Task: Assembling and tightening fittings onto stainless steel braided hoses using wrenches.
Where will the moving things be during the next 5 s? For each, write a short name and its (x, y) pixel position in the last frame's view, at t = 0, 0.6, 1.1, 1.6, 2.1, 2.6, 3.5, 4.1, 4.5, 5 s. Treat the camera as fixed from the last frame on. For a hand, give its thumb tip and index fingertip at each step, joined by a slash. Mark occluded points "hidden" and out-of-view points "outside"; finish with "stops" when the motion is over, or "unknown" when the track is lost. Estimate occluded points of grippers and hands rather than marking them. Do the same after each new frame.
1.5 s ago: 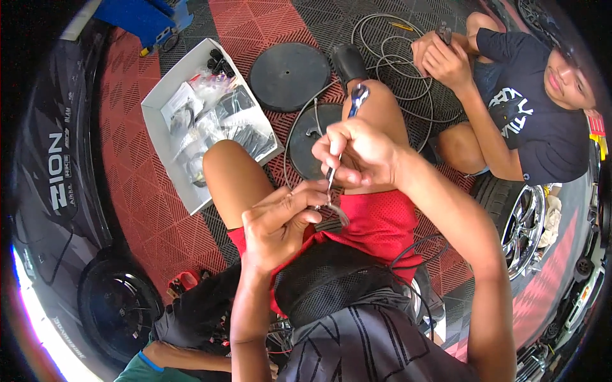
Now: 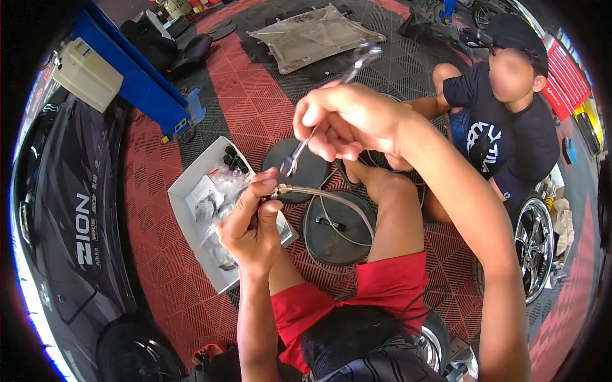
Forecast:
chrome ratcheting combination wrench: (327, 107) (369, 242) (339, 246) (319, 231) (312, 241) (332, 237) (359, 229) (369, 110) (382, 137) (337, 230)
braided steel hose with end fitting: (333, 198) (351, 188) (356, 189) (349, 181) (345, 180) (354, 176) (340, 166) (351, 213) (327, 194) (356, 169)
small chrome wrench: (268, 198) (288, 188) (295, 191) (285, 187) (287, 189) (303, 184) (306, 179) (304, 177) stops
left hand: (283, 196)/(269, 181) (299, 186)/(287, 169) (304, 191)/(294, 174) (296, 187)/(285, 172) (298, 189)/(289, 174) (311, 185)/(303, 171) (317, 177)/(306, 165) (323, 167)/(311, 158) (307, 171)/(294, 158) (311, 175)/(300, 159)
right hand: (306, 117)/(302, 141) (351, 227)/(344, 204) (320, 245)/(319, 219) (303, 238)/(305, 218) (296, 242)/(304, 225) (311, 240)/(319, 223) (333, 225)/(334, 203) (333, 144)/(345, 154) (333, 151)/(341, 166) (323, 235)/(326, 215)

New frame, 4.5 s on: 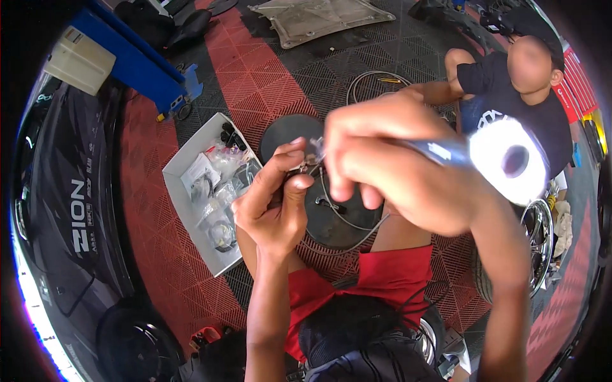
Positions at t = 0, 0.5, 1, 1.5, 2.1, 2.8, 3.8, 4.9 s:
chrome ratcheting combination wrench: (406, 151) (340, 240) (344, 244) (329, 210) (349, 233) (371, 248) (349, 87) (424, 220)
braided steel hose with end fitting: (330, 201) (366, 175) (367, 172) (370, 171) (373, 169) (376, 174) (382, 166) (349, 182)
small chrome wrench: (302, 182) (300, 180) (305, 181) (309, 181) (311, 178) (319, 183) hidden (287, 178)
left hand: (306, 172)/(291, 156) (312, 180)/(298, 161) (313, 181)/(303, 161) (320, 180)/(310, 161) (321, 182)/(310, 161) (327, 183)/(316, 166) (339, 170)/(328, 159) (293, 182)/(289, 164)
right hand: (341, 170)/(349, 182) (324, 243)/(328, 225) (314, 235)/(322, 223) (302, 213)/(312, 204) (321, 232)/(325, 223) (343, 229)/(345, 223) (324, 107)/(351, 115) (401, 193)/(383, 164)

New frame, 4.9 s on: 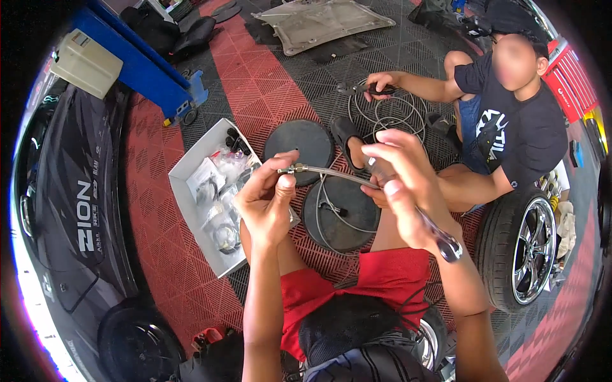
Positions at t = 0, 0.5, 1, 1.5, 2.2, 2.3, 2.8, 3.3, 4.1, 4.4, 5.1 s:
chrome ratcheting combination wrench: (413, 208) (327, 180) (403, 131) (394, 152) (347, 225) (350, 224) (337, 239) stops
braided steel hose with end fitting: (342, 176) (309, 181) (392, 157) (385, 167) (346, 240) (347, 240) (334, 254) stops
small chrome wrench: (284, 172) (261, 182) (269, 219) (290, 242) hidden hidden hidden hidden hidden hidden hidden
left hand: (290, 175)/(286, 160) (266, 180)/(265, 165) (250, 184)/(249, 174) (281, 207)/(286, 203) (306, 189)/(327, 198) (306, 192)/(325, 201) (284, 217)/(304, 222) (286, 215)/(303, 222) (292, 214)/(307, 217) (290, 215)/(304, 221) (296, 217)/(307, 218)
right hand: (390, 183)/(372, 156) (325, 186)/(326, 180) (386, 124)/(385, 125) (384, 142)/(380, 147) (336, 224)/(337, 232) (337, 226)/(338, 234) (323, 245)/(325, 247) (320, 245)/(324, 253) (321, 238)/(322, 248) stops

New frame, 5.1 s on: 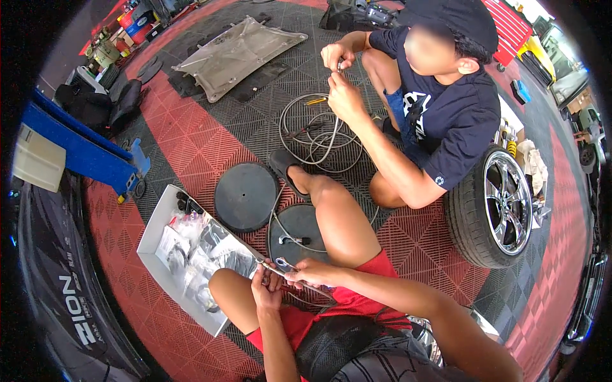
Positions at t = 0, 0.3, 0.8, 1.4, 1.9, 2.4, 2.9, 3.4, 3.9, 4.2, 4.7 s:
chrome ratcheting combination wrench: (301, 273) (302, 274) (302, 275) (302, 274) (302, 274) (301, 275) (301, 274) (301, 273) (300, 258) (309, 262) (314, 259)
braided steel hose with end fitting: (302, 284) (303, 284) (303, 284) (304, 284) (304, 284) (303, 283) (303, 284) (303, 283) (287, 260) (316, 282) (320, 283)
right hand: (285, 276)/(291, 285) (286, 276)/(292, 286) (286, 276)/(291, 286) (286, 277)/(292, 285) (286, 276)/(292, 286) (286, 276)/(292, 285) (285, 276)/(292, 286) (285, 276)/(292, 285) (300, 266)/(296, 270) (305, 269)/(309, 273) (310, 262)/(312, 268)

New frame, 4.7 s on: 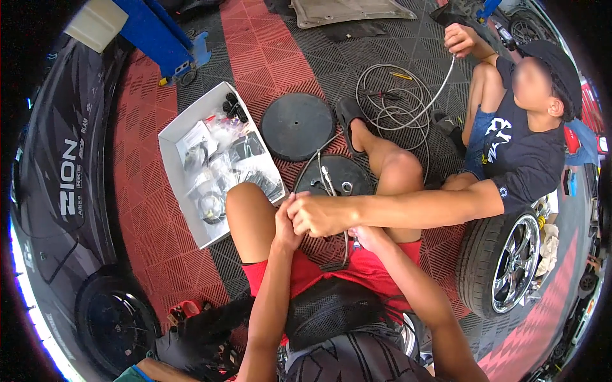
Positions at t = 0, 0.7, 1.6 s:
braided steel hose with end fitting: (345, 239) (341, 219) (338, 223)
left hand: (288, 195)/(306, 194) (324, 183)/(321, 165) (314, 177)/(318, 166)
right hand: (345, 213)/(345, 220) (338, 210)/(332, 218) (335, 216)/(329, 224)

